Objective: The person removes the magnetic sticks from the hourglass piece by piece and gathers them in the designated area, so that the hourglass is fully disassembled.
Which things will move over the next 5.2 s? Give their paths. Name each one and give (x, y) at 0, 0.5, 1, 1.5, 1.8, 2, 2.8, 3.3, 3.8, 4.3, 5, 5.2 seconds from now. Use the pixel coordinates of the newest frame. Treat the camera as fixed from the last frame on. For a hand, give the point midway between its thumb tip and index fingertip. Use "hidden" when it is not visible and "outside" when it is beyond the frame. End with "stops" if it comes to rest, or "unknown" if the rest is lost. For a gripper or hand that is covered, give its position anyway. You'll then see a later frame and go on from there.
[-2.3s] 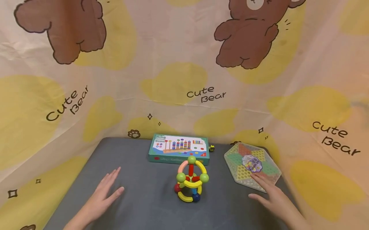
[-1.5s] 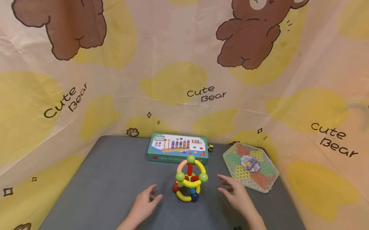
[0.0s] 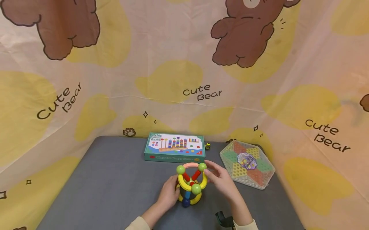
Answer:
yellow curved magnetic stick: (183, 184) (182, 177) (183, 177) (183, 173) (183, 172) (183, 172) (180, 171) (169, 171) (149, 176) (137, 183) (135, 188) (135, 190)
green magnetic ball: (196, 188) (191, 186) (192, 186) (190, 185) stops
green magnetic ball: (202, 167) (206, 169) stops
pink curved magnetic stick: (191, 165) (196, 164) stops
left hand: (180, 181) (181, 176) (176, 170) (182, 171) (183, 172) (182, 173) (179, 172) (169, 171) (150, 176) (138, 185) (135, 191) (135, 188)

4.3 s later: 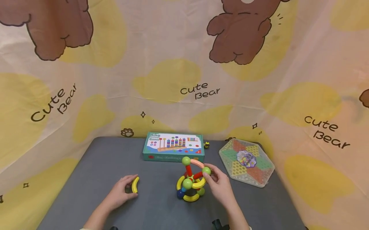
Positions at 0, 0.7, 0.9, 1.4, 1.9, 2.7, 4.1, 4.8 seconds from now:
green magnetic ball: (187, 183) (188, 183) (187, 184) (188, 183) (187, 183) (183, 183) (151, 165) (147, 167)
left hand: (136, 185) (133, 192) (134, 189) (154, 173) (182, 182) (186, 185) (150, 164) (146, 167)

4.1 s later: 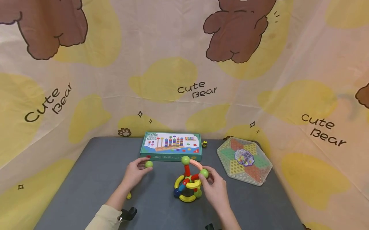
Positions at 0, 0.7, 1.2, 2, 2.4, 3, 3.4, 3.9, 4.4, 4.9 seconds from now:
yellow curved magnetic stick: (194, 185) (194, 185) (194, 185) (194, 185) (192, 187) (181, 186) (178, 181) stops
green magnetic ball: (204, 174) (203, 174) (204, 174) (204, 174) (203, 179) (194, 189) (187, 190) stops
pink curved magnetic stick: (196, 164) (197, 164) (196, 165) (197, 164) (199, 167) (201, 178) (198, 188) stops
left hand: (148, 164) (143, 167) (145, 163) (180, 191) (179, 188) (177, 183) (179, 179) (178, 178) (177, 178) (181, 179)

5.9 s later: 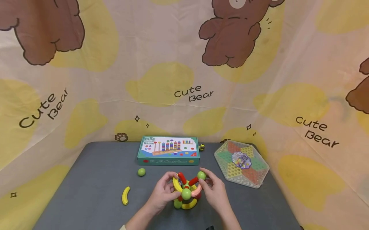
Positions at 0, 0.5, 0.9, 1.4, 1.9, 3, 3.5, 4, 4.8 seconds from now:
yellow curved magnetic stick: (176, 185) (173, 182) (168, 181) (161, 184) (143, 181) (130, 193) stops
left hand: (177, 185) (174, 183) (171, 180) (164, 182) (146, 181) (131, 196) (132, 196) (147, 189) (177, 198)

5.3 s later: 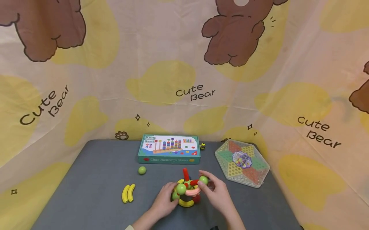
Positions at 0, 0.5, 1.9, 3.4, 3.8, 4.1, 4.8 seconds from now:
green magnetic ball: (181, 189) (179, 186) (177, 187) (148, 165) (148, 167) stops
left hand: (177, 192) (177, 190) (180, 190) (147, 166) (148, 169) stops
right hand: (196, 177) (194, 183) (196, 188) stops

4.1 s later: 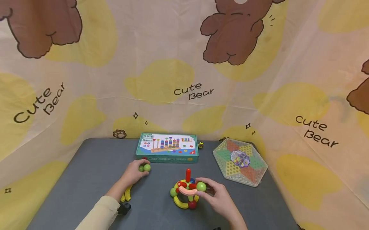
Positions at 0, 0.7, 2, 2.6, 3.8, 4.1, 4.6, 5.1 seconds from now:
pink curved magnetic stick: (187, 192) (187, 192) (194, 202) (186, 195) (186, 190) (184, 191) (174, 190) (168, 192)
left hand: (146, 169) (146, 169) (178, 192) (179, 187) (179, 185) (179, 185) (173, 181) (167, 181)

